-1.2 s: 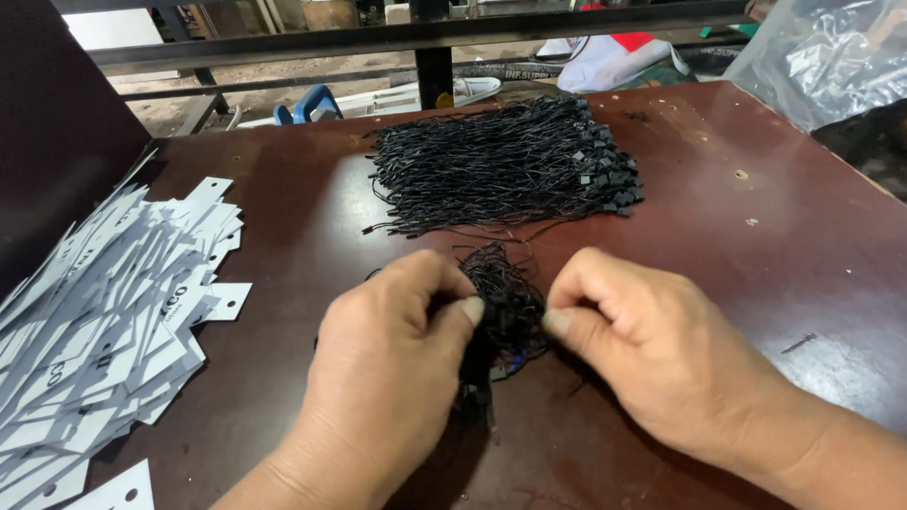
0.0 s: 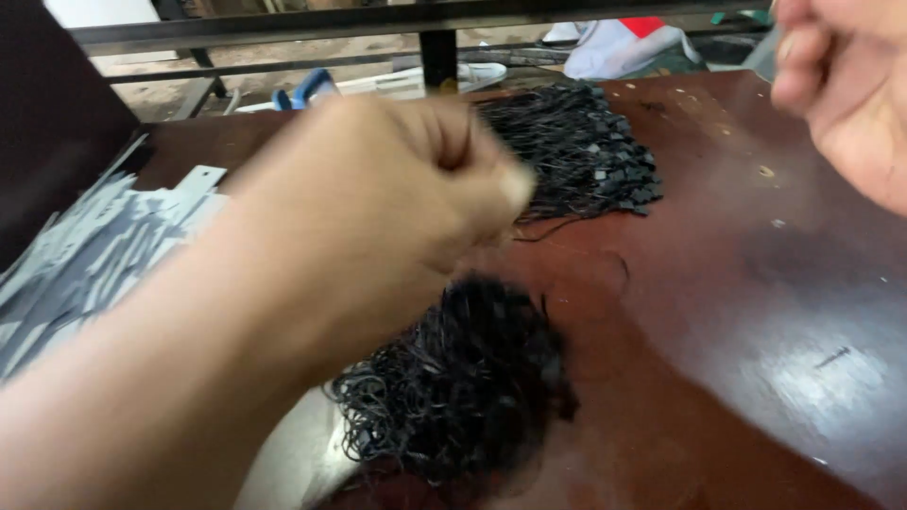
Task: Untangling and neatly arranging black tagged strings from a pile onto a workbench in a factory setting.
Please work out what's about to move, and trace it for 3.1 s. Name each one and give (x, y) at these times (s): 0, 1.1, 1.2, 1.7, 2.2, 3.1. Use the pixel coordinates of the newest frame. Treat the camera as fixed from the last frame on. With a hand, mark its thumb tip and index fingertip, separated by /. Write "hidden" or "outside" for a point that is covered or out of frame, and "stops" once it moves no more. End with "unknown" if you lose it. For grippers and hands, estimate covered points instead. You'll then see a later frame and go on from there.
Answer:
black string with plastic tag: (652, 135) (529, 156) (527, 164) hidden hidden hidden
left hand: (513, 195)/(500, 245) (417, 164)/(419, 180) (420, 171)/(419, 186) (367, 193)/(370, 177) (353, 203)/(341, 201) (431, 320)/(413, 268)

